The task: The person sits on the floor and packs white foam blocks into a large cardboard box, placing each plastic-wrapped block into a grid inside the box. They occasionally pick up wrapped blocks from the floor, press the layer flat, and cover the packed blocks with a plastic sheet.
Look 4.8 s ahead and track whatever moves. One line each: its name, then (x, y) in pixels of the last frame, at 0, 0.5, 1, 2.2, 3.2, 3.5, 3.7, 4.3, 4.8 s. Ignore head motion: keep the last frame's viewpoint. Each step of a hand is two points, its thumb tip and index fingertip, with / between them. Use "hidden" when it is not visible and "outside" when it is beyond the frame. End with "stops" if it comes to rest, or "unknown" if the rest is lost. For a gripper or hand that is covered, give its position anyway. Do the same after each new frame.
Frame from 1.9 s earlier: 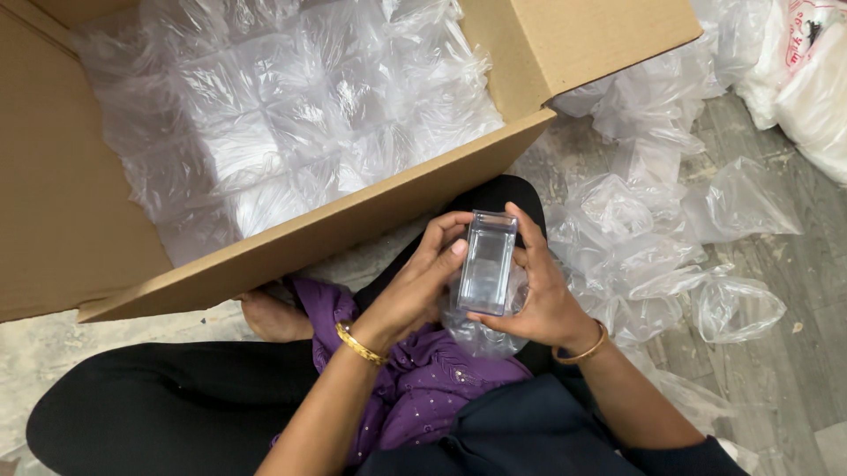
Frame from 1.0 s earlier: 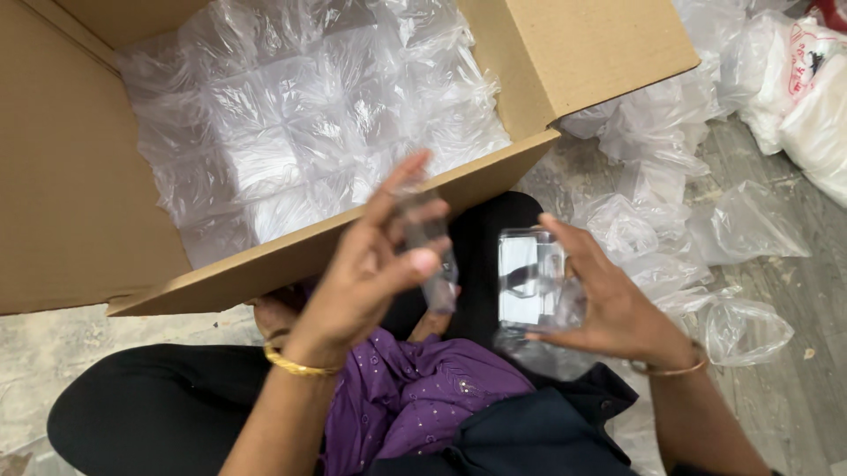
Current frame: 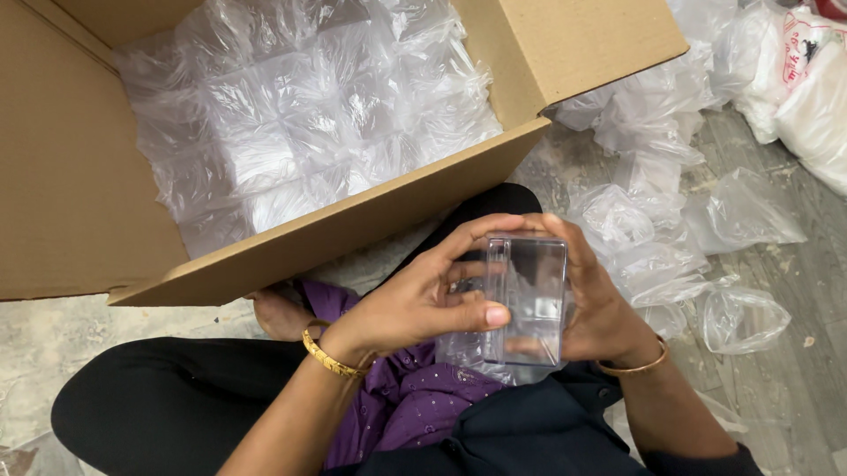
clear plastic container: (532, 300) (499, 244) (490, 295) (500, 316) (500, 316) (500, 316) (500, 316) (496, 293) (408, 162)
clear plastic lid: (496, 299) (498, 238) hidden hidden hidden (499, 307) (499, 307) (498, 285) (394, 157)
clear plastic bag: (483, 354) (648, 257) (525, 266) (500, 358) (550, 276) (514, 252) (499, 251) (501, 279) (422, 155)
left hand: (503, 315)/(520, 223) (525, 267)/(495, 200) (484, 268)/(489, 234) (527, 276)/(526, 275) (507, 284)/(502, 273) (470, 261)/(463, 256) (450, 257)/(445, 251) (466, 261)/(474, 255) (338, 167)/(332, 120)
right hand: (508, 352)/(548, 218) (683, 269)/(692, 250) (533, 338)/(538, 285) (596, 332)/(558, 321) (636, 276)/(627, 269) (541, 276)/(529, 266) (533, 281)/(526, 265) (548, 267)/(530, 246) (456, 168)/(477, 101)

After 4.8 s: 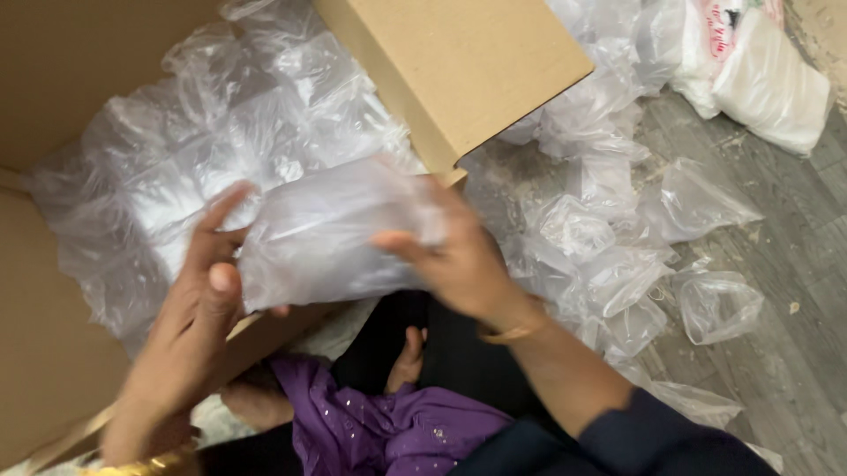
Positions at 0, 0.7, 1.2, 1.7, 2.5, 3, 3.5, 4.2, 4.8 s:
clear plastic container: (331, 238) (315, 220) hidden hidden hidden hidden hidden hidden hidden
clear plastic lid: (311, 241) (315, 220) hidden hidden hidden hidden hidden hidden hidden
clear plastic bag: (341, 231) (318, 217) hidden hidden hidden hidden hidden hidden hidden
plastic-wrapped block: (576, 227) (546, 216) (364, 145) (265, 176) hidden hidden hidden hidden hidden
plastic-wrapped block: (540, 268) (540, 268) (556, 228) (576, 177) (266, 125) hidden hidden hidden hidden
plastic-wrapped block: (622, 278) (622, 278) (622, 278) (622, 278) (620, 269) (548, 174) (168, 34) hidden hidden
plastic-wrapped block: hidden hidden hidden hidden (578, 326) (578, 326) (578, 326) (535, 170) (271, 278)
left hand: (258, 260)/(249, 206) (336, 221)/(299, 177) (360, 163)/(294, 95) (310, 162)/(244, 135) (276, 129)/(229, 123) (484, 197)/(425, 113) (167, 44)/(111, 32) (384, 164)/(343, 97) (279, 285)/(248, 267)
right hand: (379, 238)/(391, 159) (533, 249)/(562, 191) (495, 274)/(525, 189) (568, 208)/(630, 164) (574, 277)/(608, 241) (564, 194)/(629, 149) (524, 238)/(545, 188) (487, 232)/(547, 161) (565, 166)/(605, 113)

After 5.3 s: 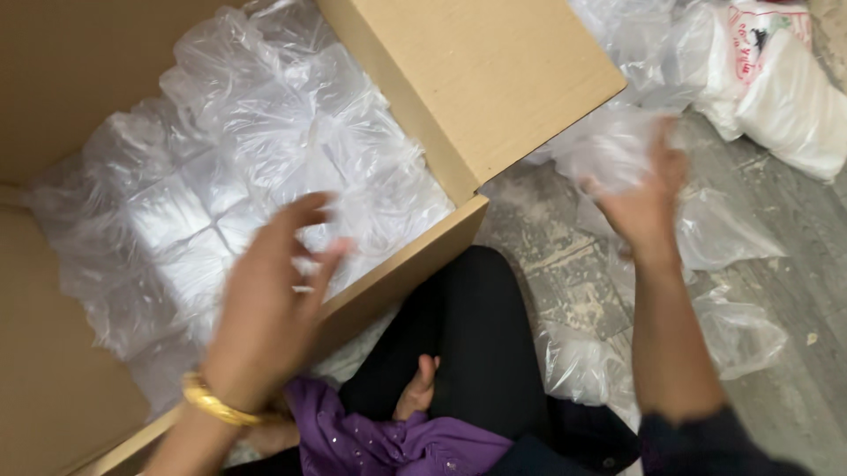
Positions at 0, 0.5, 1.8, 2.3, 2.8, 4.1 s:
plastic-wrapped block: (611, 152) (196, 226) hidden hidden hidden hidden
plastic-wrapped block: (610, 146) (608, 145) (226, 166) (203, 178) hidden hidden
plastic-wrapped block: hidden hidden (565, 155) (575, 153) (538, 224) (182, 91)
left hand: (346, 262)/(315, 206) (190, 209)/(145, 199) (200, 198)/(130, 139) (189, 173)/(153, 167) (274, 172)/(224, 113) (213, 85)/(142, 79)
right hand: (575, 184)/(640, 120) (575, 187)/(640, 131) (281, 276)/(328, 152) (542, 137)/(571, 98) (535, 241)/(571, 198) (540, 188)/(592, 110)

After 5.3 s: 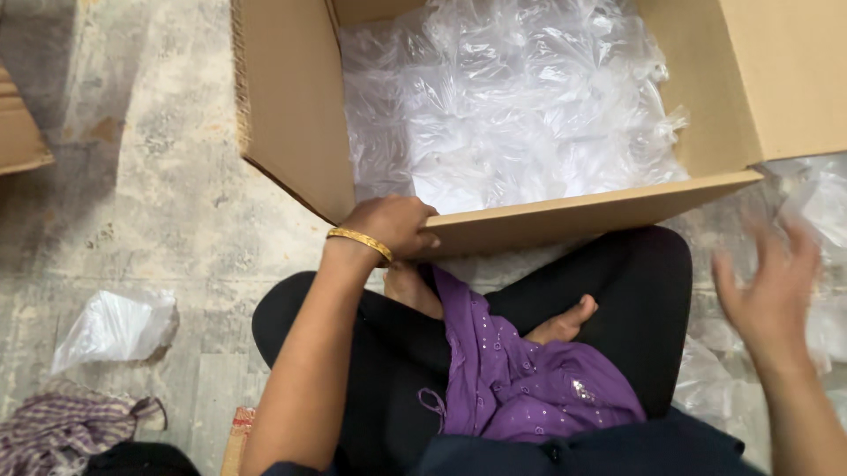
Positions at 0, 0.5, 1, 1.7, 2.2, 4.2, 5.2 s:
plastic-wrapped block: hidden (710, 372) (613, 309) (446, 202) (462, 220) hidden hidden
plastic-wrapped block: (119, 328) (119, 328) (119, 328) (119, 328) (147, 312) (379, 126) hidden
left hand: (431, 246)/(430, 230) (498, 184)/(442, 180) (515, 199)/(482, 214) (372, 291)/(379, 281) (176, 284)/(90, 311) (411, 117)/(401, 101) (385, 118)/(378, 121)
right hand: (694, 274)/(743, 227) (673, 328)/(712, 320) unknown

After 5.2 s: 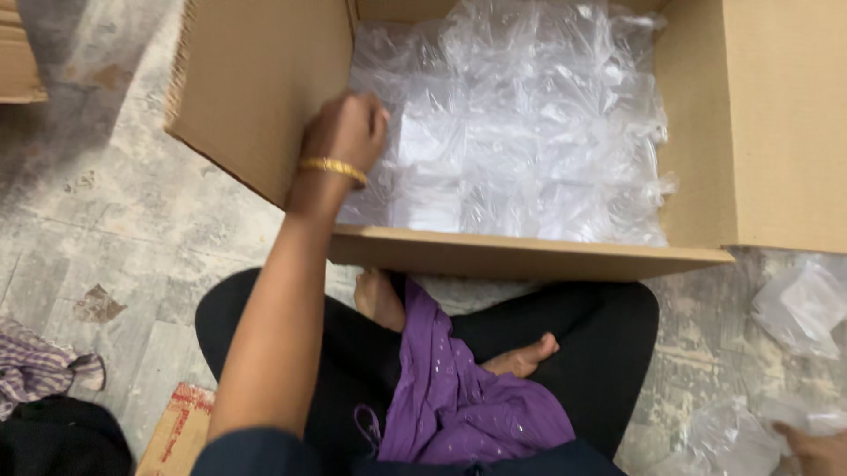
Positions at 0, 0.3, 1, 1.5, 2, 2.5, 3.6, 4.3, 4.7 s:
clear plastic container: (810, 430) (704, 400) (293, 284) (301, 303) (344, 324) (295, 321) (260, 326) (297, 347) (295, 354)
clear plastic lid: hidden hidden hidden hidden hidden (330, 356) (290, 309) (328, 335) (321, 348)
clear plastic bag: (810, 426) (728, 413) (161, 326) (148, 345) (129, 412) outside (33, 405) stops
left hand: (383, 122)/(377, 123) (415, 153)/(405, 128) (229, 314)/(223, 278) (241, 312)/(240, 303) (229, 324)/(251, 313) (182, 435)/(178, 398) (266, 355)/(215, 272) (251, 304)/(312, 314) (267, 306)/(315, 338)

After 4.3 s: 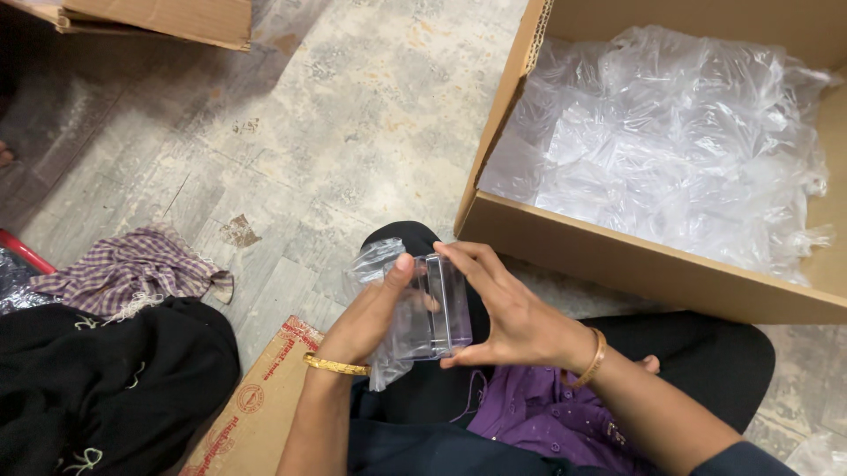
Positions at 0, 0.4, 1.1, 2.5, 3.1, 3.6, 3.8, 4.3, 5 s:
clear plastic container: (423, 308) (420, 314) (457, 353) (523, 304) (390, 299) (399, 370) (573, 197) (516, 125) hidden
clear plastic lid: (453, 304) (444, 315) (468, 373) (522, 311) (397, 303) (411, 384) (579, 202) (516, 125) hidden
clear plastic bag: (380, 284) (380, 284) (370, 386) (529, 289) (407, 295) (407, 367) (567, 207) (518, 123) hidden
left hand: (400, 259)/(428, 284) (415, 264)/(429, 306) (291, 385)/(348, 402) (491, 254)/(479, 263) (343, 285)/(352, 274) (504, 297)/(510, 284) (561, 261)/(551, 232) (547, 260)/(549, 233) (538, 266)/(537, 225)
right hand: (447, 374)/(438, 243) (440, 375)/(439, 253) (459, 328)/(444, 236) (524, 297)/(523, 292) (436, 264)/(429, 256) (476, 428)/(438, 314) (591, 232)/(641, 119) (499, 133)/(496, 103) (656, 252)/(668, 222)

